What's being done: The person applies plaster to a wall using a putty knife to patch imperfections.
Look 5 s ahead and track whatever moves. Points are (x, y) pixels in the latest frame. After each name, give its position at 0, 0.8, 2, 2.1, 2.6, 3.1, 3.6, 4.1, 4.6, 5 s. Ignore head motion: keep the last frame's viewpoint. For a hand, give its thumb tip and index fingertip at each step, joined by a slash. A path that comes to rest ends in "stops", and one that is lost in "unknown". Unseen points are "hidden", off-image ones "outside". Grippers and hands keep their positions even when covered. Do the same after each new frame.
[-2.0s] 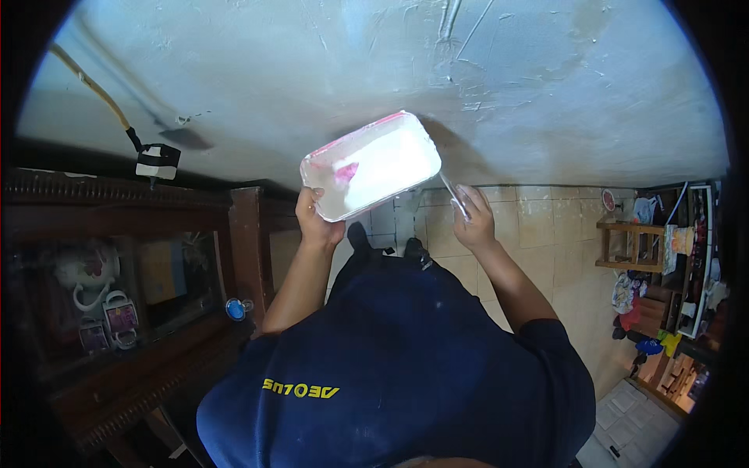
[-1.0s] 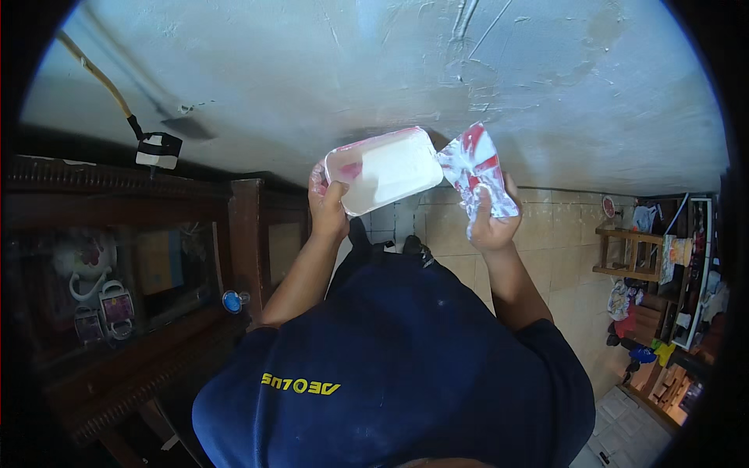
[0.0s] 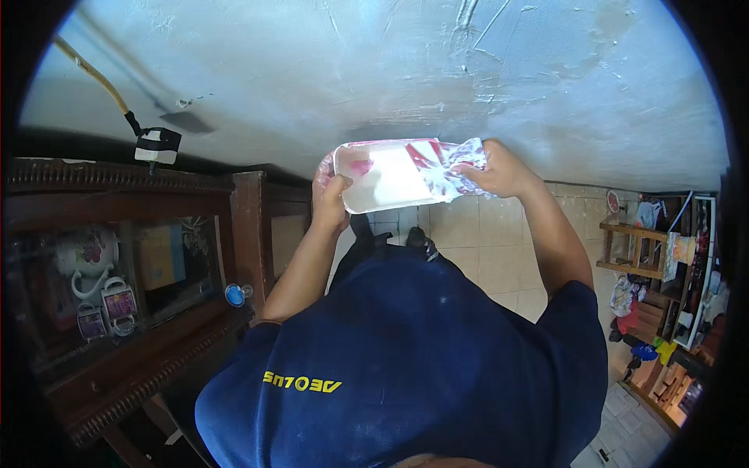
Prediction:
pink rectangular plaster tub: (389, 175) (391, 172) (410, 193) (408, 192) (402, 200) (408, 200) (421, 201) (424, 203) (434, 203) (417, 199)
red plastic putty knife: (446, 167) (445, 190) (406, 179) (411, 176) (397, 182) (405, 172) (418, 166) (433, 197) (440, 184) (422, 177)
left hand: (347, 180)/(350, 150) (347, 179)/(353, 148) (371, 185)/(379, 156) (371, 184)/(380, 157) (381, 192)/(393, 160) (391, 194)/(402, 156) (398, 201)/(409, 158) (397, 204)/(408, 162) (396, 203)/(408, 165) (375, 195)/(386, 162)
right hand: (462, 170)/(462, 168) (459, 200)/(455, 189) (424, 194)/(434, 184) (429, 190)/(439, 179) (420, 200)/(422, 198) (428, 185)/(427, 182) (444, 189)/(442, 187) (451, 214)/(449, 210) (456, 197)/(456, 193) (444, 189)/(445, 189)

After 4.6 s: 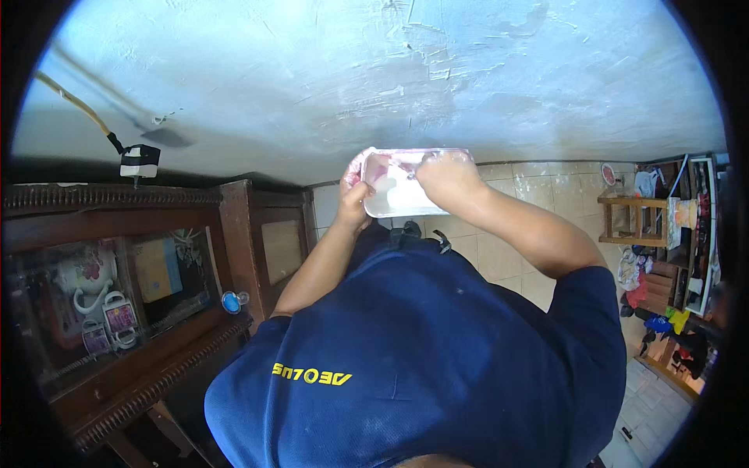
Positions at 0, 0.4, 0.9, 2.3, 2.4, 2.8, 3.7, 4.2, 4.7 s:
pink rectangular plaster tub: (410, 187) (393, 186) (368, 185) (352, 189) (352, 188) (360, 198) (389, 177) (463, 165) (559, 152)
red plastic putty knife: (412, 167) (393, 163) (383, 170) (356, 177) (363, 167) (358, 192) (386, 165) (468, 152) (587, 156)
left hand: (370, 191)/(379, 154) (350, 186)/(359, 153) (333, 183)/(344, 158) (314, 193)/(324, 163) (314, 192)/(324, 162) (324, 194)/(338, 168) (345, 168)/(360, 143) (418, 156)/(434, 133) (534, 143)/(538, 130)
right hand: (430, 178)/(431, 174) (416, 172)/(418, 171) (383, 183)/(397, 178) (370, 189)/(372, 180) (375, 180)/(376, 169) (368, 192)/(373, 189) (405, 169)/(408, 161) (487, 166)/(489, 158) (597, 169)/(594, 157)

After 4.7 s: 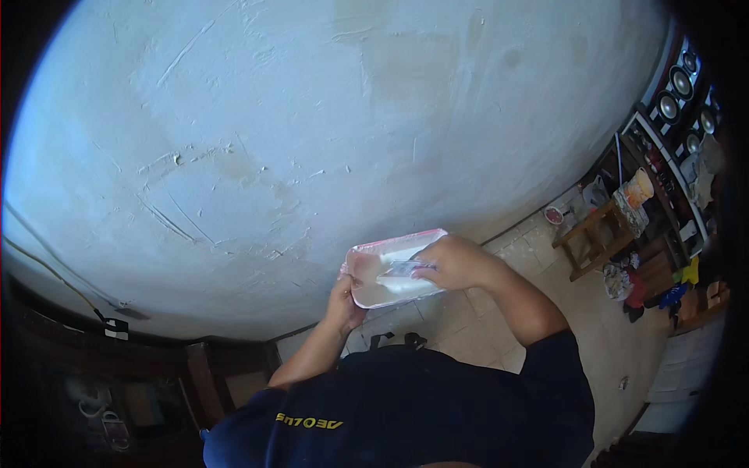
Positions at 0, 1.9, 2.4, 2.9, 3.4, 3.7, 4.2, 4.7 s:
pink rectangular plaster tub: (393, 271) (482, 206) (475, 220) (476, 216) (473, 219) (474, 219) (478, 218) (475, 226)
red plastic putty knife: (405, 268) (530, 75) (511, 114) (522, 104) (550, 63) (516, 113) (515, 111) (551, 33)
left hand: (356, 280)/(369, 261) (444, 219)/(447, 203) (435, 233)/(440, 217) (441, 230)/(444, 212) (437, 235)/(439, 219) (438, 233)/(437, 214) (440, 229)/(443, 213) (437, 240)/(441, 223)
right hand: (420, 274)/(417, 263) (551, 88)/(546, 76) (529, 125)/(523, 112) (543, 109)/(536, 98) (564, 82)/(558, 66) (531, 125)/(525, 112) (535, 118)/(526, 106) (563, 51)/(555, 34)

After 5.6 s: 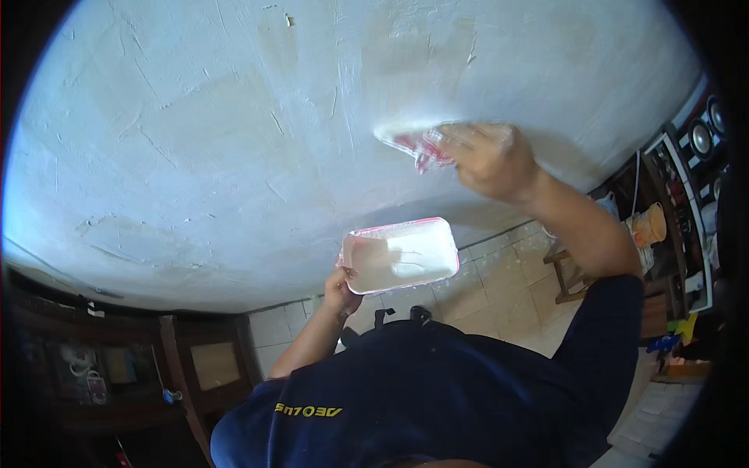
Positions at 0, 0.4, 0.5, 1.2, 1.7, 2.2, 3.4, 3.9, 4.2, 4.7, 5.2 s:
pink rectangular plaster tub: (399, 256) (400, 261) (399, 261) (398, 255) (401, 247) (404, 226) (382, 243) (403, 233) (404, 233) (393, 244) (404, 234)
red plastic putty knife: (421, 145) (495, 17) (467, 45) (438, 171) (441, 77) (421, 80) (376, 195) (392, 141) (402, 81) (385, 198) (385, 135)
left hand: (349, 271)/(364, 249) (352, 282)/(363, 257) (351, 282)/(361, 258) (347, 264)/(361, 241) (355, 264)/(363, 236) (361, 250)/(366, 222) (362, 252)/(362, 221) (363, 257)/(364, 227) stops
right hand: (457, 149)/(444, 138) (527, 42)/(499, 9) (511, 66)/(489, 38) (471, 183)/(452, 164) (478, 85)/(459, 64) (452, 91)/(433, 70) (403, 202)/(393, 183) (438, 145)/(415, 131) (448, 95)/(418, 69) (407, 209)/(398, 188) (426, 139)/(406, 120)

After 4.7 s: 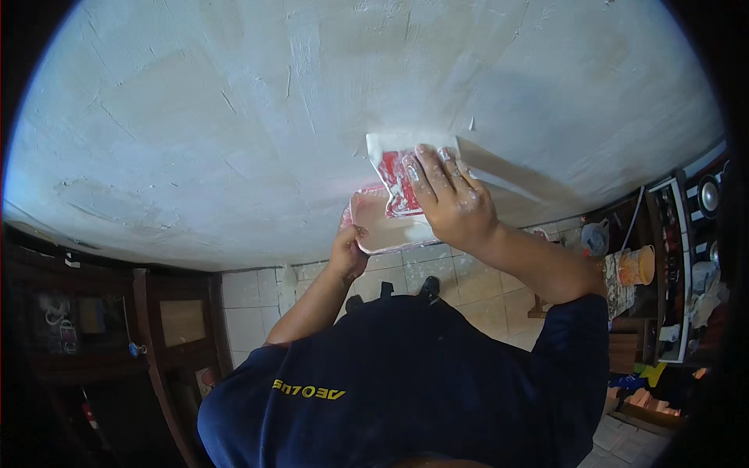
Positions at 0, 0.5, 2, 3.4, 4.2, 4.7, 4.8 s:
pink rectangular plaster tub: (396, 225) (410, 217) (410, 223) (434, 219) (432, 215) (427, 221) (421, 224)
red plastic putty knife: (405, 173) (438, 97) (459, 90) (462, 120) (465, 134) (459, 133) (446, 159)
left hand: (360, 231)/(367, 202) (365, 236)/(372, 204) (364, 238)/(373, 209) (396, 235)/(397, 207) (389, 230)/(394, 200) (386, 234)/(389, 206) (383, 236)/(387, 209)
right hand: (428, 191)/(423, 165) (487, 115)/(469, 86) (491, 113)/(476, 77) (478, 154)/(467, 126) (495, 155)/(481, 135) (475, 164)/(461, 137) (460, 185)/(446, 160)

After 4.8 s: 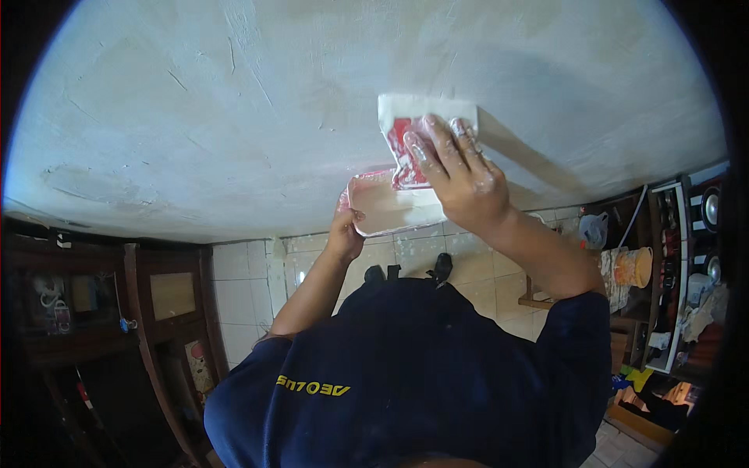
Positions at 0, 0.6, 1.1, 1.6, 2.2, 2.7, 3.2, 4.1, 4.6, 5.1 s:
pink rectangular plaster tub: (400, 204) (393, 217) (394, 209) (395, 211) (398, 210) (399, 212) (392, 220) (384, 223) (386, 221) (389, 212)
red plastic putty knife: (419, 136) (398, 177) (461, 87) (413, 154) (409, 126) (419, 115) (393, 173) (358, 156) (373, 116) (387, 152)
left hand: (359, 215)/(366, 187) (354, 221)/(361, 197) (351, 222)/(362, 201) (353, 224)/(362, 203) (357, 222)/(366, 198) (356, 224)/(364, 204) (356, 230)/(362, 218) (356, 231)/(365, 214) (348, 234)/(356, 217) (348, 228)/(357, 209)
right hand: (435, 165)/(418, 136) (422, 194)/(402, 175) (506, 126)/(477, 81) (430, 172)/(420, 142) (451, 147)/(429, 122) (441, 143)/(429, 110) (416, 190)/(406, 173) (379, 174)/(374, 149) (416, 136)/(401, 110) (425, 169)/(421, 146)

